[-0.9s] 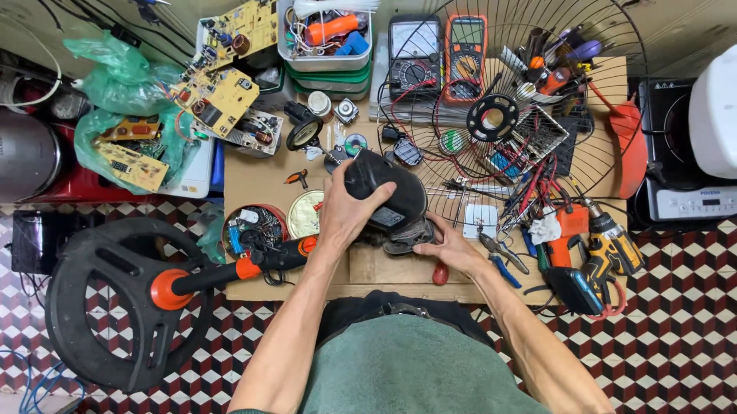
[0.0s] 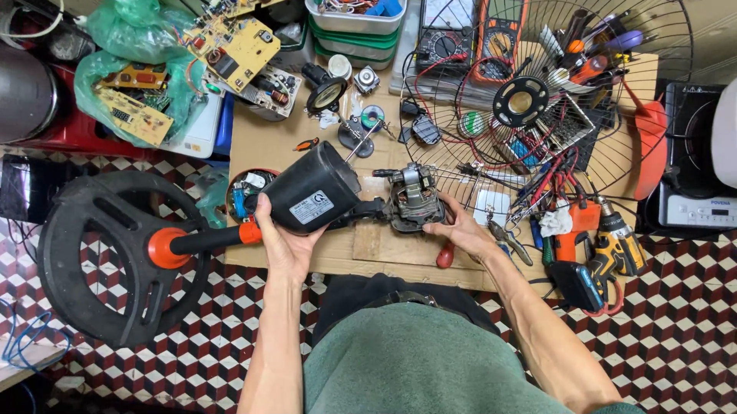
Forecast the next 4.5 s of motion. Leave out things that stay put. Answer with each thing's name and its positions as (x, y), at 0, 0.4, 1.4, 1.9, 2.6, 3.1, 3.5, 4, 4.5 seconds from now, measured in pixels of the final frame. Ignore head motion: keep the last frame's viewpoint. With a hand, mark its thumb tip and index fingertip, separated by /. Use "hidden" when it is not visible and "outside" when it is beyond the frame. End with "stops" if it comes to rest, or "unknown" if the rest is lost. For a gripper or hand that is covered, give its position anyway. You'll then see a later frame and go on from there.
black plastic motor cover: (311, 191) (320, 192) (245, 146) (251, 145) (266, 140) stops
long red-handled screwdriver: (447, 250) (447, 250) (447, 250) (447, 245) (446, 237) (455, 226) stops
left hand: (258, 198)/(289, 182) (267, 196)/(297, 186) (254, 165)/(210, 119) (263, 165)/(213, 114) (361, 228)/(355, 202) (367, 229)/(361, 211) (371, 231)/(368, 213) stops
right hand: (426, 230)/(435, 194) (427, 228)/(437, 194) (424, 236)/(442, 205) (422, 236)/(447, 216) (440, 248)/(455, 230) (443, 236)/(440, 230) (450, 233)/(445, 227) (447, 232)/(444, 228) (446, 231)/(450, 223)

